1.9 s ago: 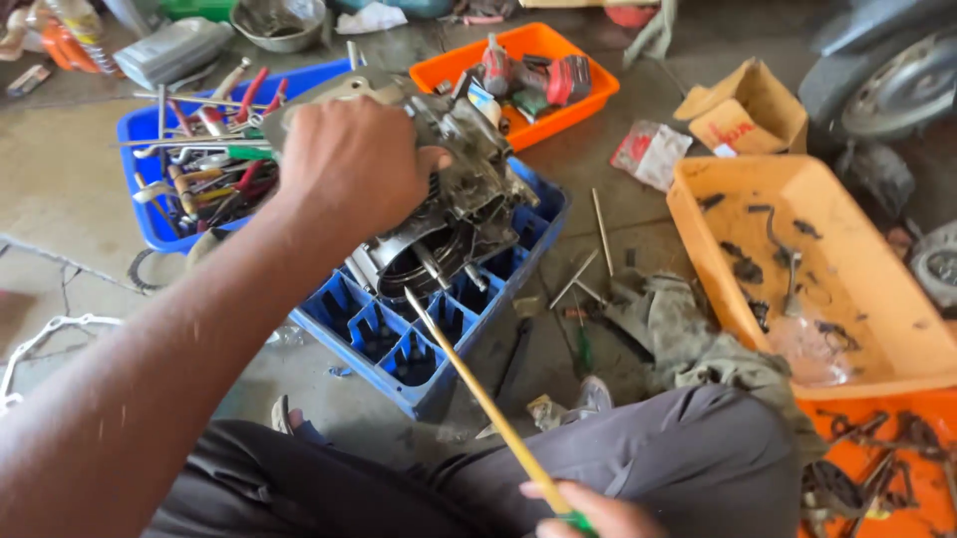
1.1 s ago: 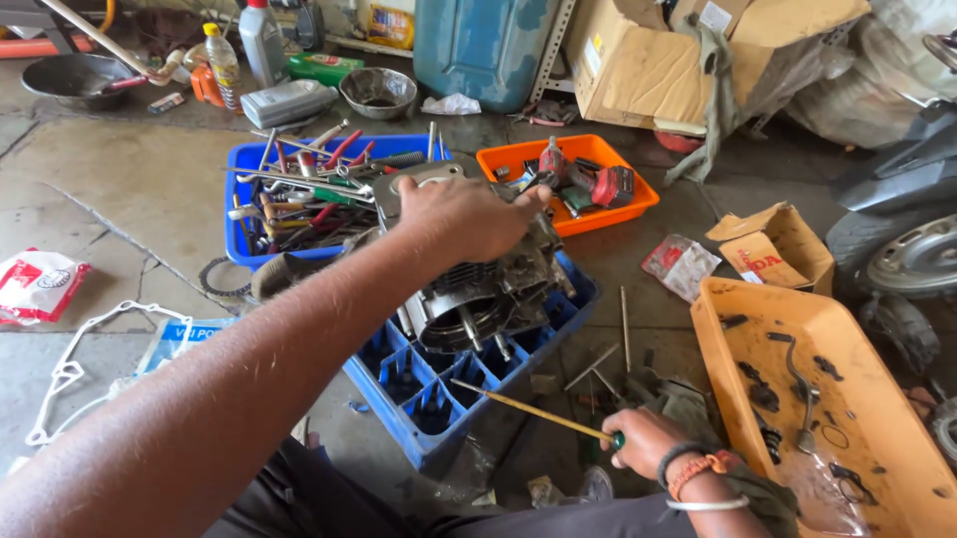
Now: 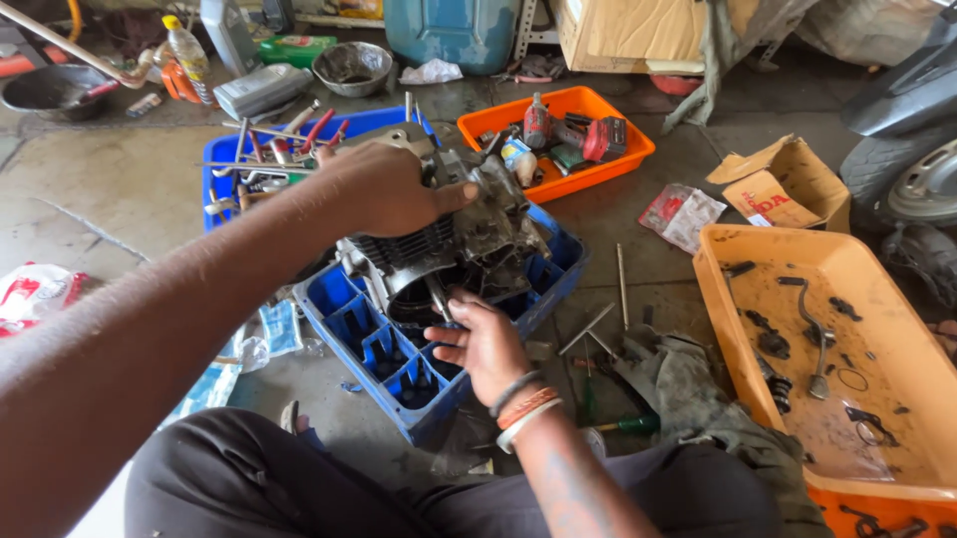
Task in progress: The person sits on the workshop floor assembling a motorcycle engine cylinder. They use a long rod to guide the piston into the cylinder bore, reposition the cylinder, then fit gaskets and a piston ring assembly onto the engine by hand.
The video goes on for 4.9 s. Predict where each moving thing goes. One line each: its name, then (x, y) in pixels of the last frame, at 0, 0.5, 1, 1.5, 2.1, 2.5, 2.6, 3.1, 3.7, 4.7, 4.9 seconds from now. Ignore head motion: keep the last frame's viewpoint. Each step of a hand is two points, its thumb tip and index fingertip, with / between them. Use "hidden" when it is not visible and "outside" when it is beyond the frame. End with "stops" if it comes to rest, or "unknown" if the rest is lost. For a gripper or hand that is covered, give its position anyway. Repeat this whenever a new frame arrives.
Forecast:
left hand: (479, 196)/(417, 150) (445, 191)/(411, 199) (432, 248)/(416, 207) (421, 234)/(415, 208) (422, 258)/(433, 210) (392, 226)/(399, 190) (352, 176)/(360, 155) (318, 189)/(332, 194) stops
right hand: (451, 313)/(446, 298) (507, 342)/(498, 332) (512, 368)/(505, 362) (518, 344)/(511, 332) (445, 196)/(425, 197) (469, 203)/(444, 209) (476, 203)/(442, 197) (453, 207)/(458, 214) (452, 200)/(457, 211) (456, 220)/(489, 249) (461, 217)/(458, 234)

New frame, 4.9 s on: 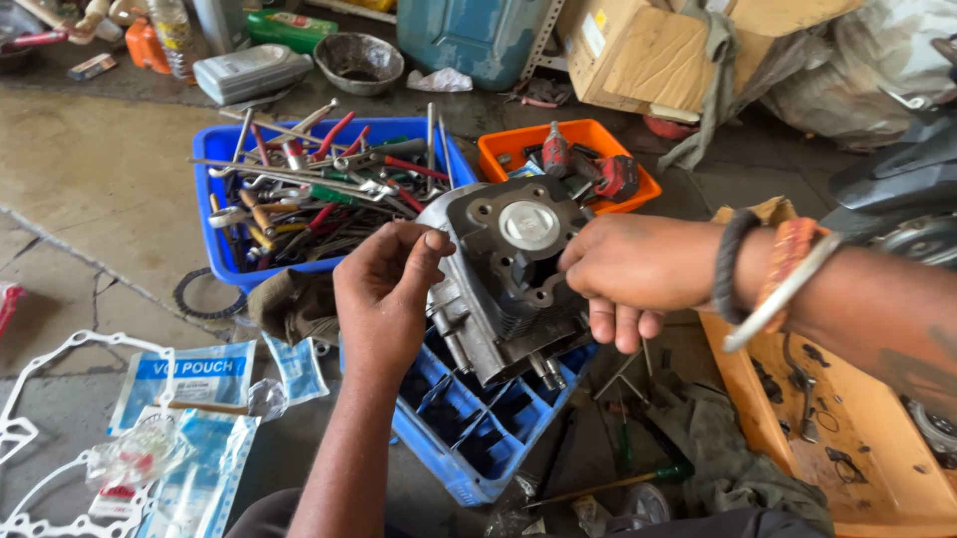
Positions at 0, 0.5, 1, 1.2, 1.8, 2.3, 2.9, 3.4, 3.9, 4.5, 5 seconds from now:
metal timing chain: hidden hidden hidden hidden hidden (555, 279) (571, 248) (567, 221) (557, 214) (533, 209) (534, 200)
left hand: (438, 234)/(444, 242) (457, 238)/(456, 241) (451, 238)/(451, 243) (453, 238)/(451, 246) (446, 235)/(446, 238) (441, 231)/(449, 238) (447, 235)/(449, 239) (575, 194)/(562, 181) (562, 164)/(557, 177) (542, 157)/(522, 168) (548, 155)/(529, 169)
right hand: (583, 282)/(570, 297) (589, 278)/(612, 289) (604, 295)/(550, 276) (598, 305)/(554, 261) (574, 289)/(553, 287) (561, 282)/(559, 284) (586, 239)/(587, 242) (615, 205)/(626, 175) (611, 442)/(604, 441) (463, 334)/(454, 336) (476, 327)/(478, 346)

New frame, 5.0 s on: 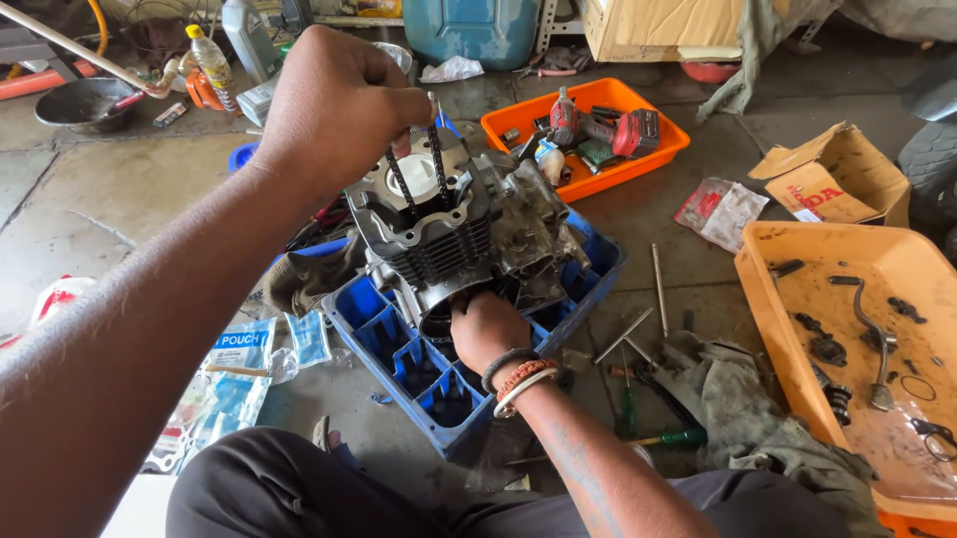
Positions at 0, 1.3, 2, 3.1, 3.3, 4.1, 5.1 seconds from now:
metal timing chain: (420, 157) (393, 161) (380, 231) (408, 172) (405, 159) (400, 137) (397, 153)
left hand: (420, 110)/(408, 127) (363, 130)/(365, 104) (346, 224)/(345, 213) (406, 132)/(418, 126) (400, 134)/(410, 128) (398, 155)/(403, 124) (397, 169)/(398, 128)
right hand: (455, 297)/(466, 316) (522, 380)/(526, 374) (423, 203)/(416, 189) (454, 248)/(453, 214) (454, 244)/(451, 212) (443, 242)/(431, 202) (439, 243)/(429, 205)

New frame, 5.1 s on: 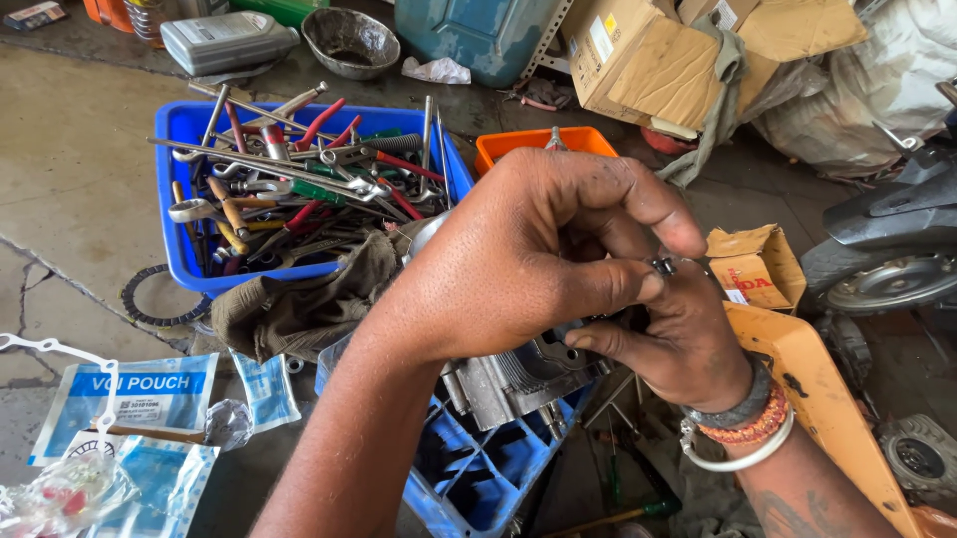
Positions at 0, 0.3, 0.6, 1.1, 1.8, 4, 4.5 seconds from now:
metal timing chain: (658, 269) (663, 310) (661, 332) (683, 282) hidden hidden hidden
left hand: (644, 286)/(679, 243) (653, 328)/(687, 284) (648, 354)/(682, 310) (705, 294)/(728, 279) (606, 375)/(597, 343) outside outside
right hand: (574, 342)/(574, 293) (587, 352)/(584, 315) (586, 348)/(593, 315) (657, 300)/(648, 267) unknown

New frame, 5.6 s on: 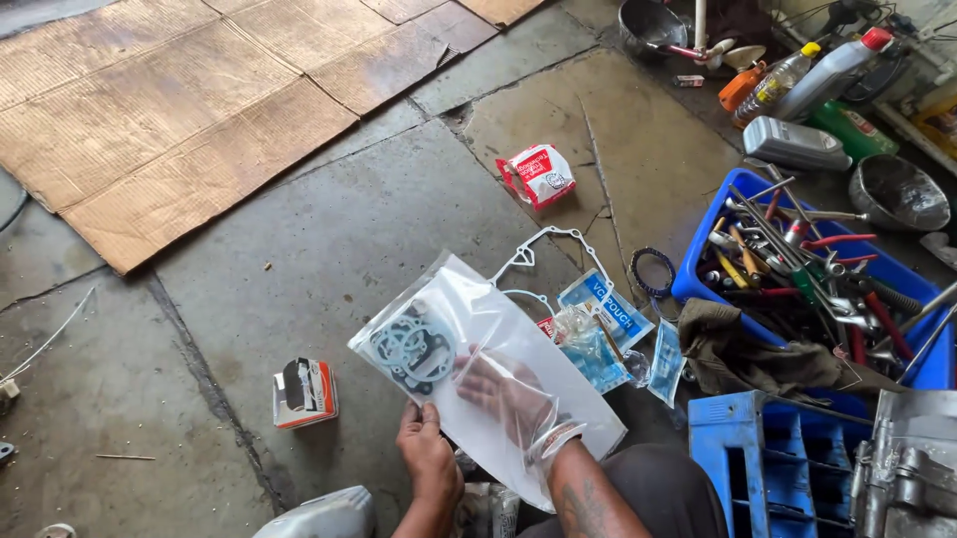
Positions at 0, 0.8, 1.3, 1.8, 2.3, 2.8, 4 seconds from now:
clear plastic gasket kit bag with white backing: (481, 374) (492, 351) (494, 347) (500, 346) (503, 345) (503, 365) (496, 372)
black cylinder head gasket: (419, 356) (419, 356) (419, 356) (419, 356) (419, 356) (490, 344) (547, 462)
left hand: (424, 403)/(427, 384) (434, 377)/(441, 362) (435, 369)/(441, 354) (436, 360)/(447, 345) (437, 358)/(451, 347) (422, 353)/(441, 347) (412, 371)/(427, 358)
right hand: (477, 358)/(467, 353) (468, 347)/(473, 334) (468, 346)/(460, 341) (466, 349)/(484, 302) (465, 349)/(478, 328) (486, 390)/(479, 371) (543, 476)/(521, 438)

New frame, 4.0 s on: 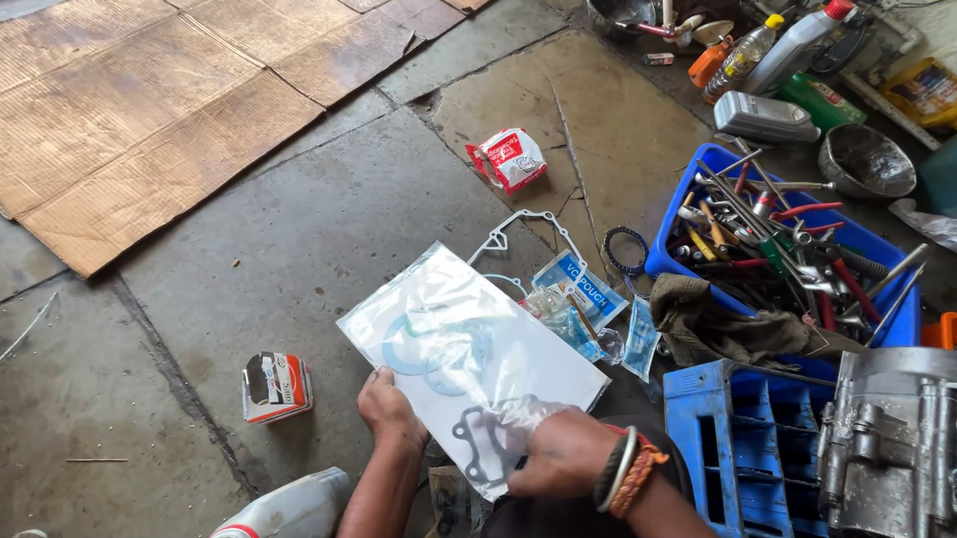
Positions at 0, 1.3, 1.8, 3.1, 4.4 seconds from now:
clear plastic gasket kit bag with white backing: (467, 363) (710, 391) hidden hidden hidden
black cylinder head gasket: (493, 444) outside outside outside outside
left hand: (382, 368)/(398, 354) outside outside outside outside
right hand: (510, 462)/(488, 426) outside outside outside outside

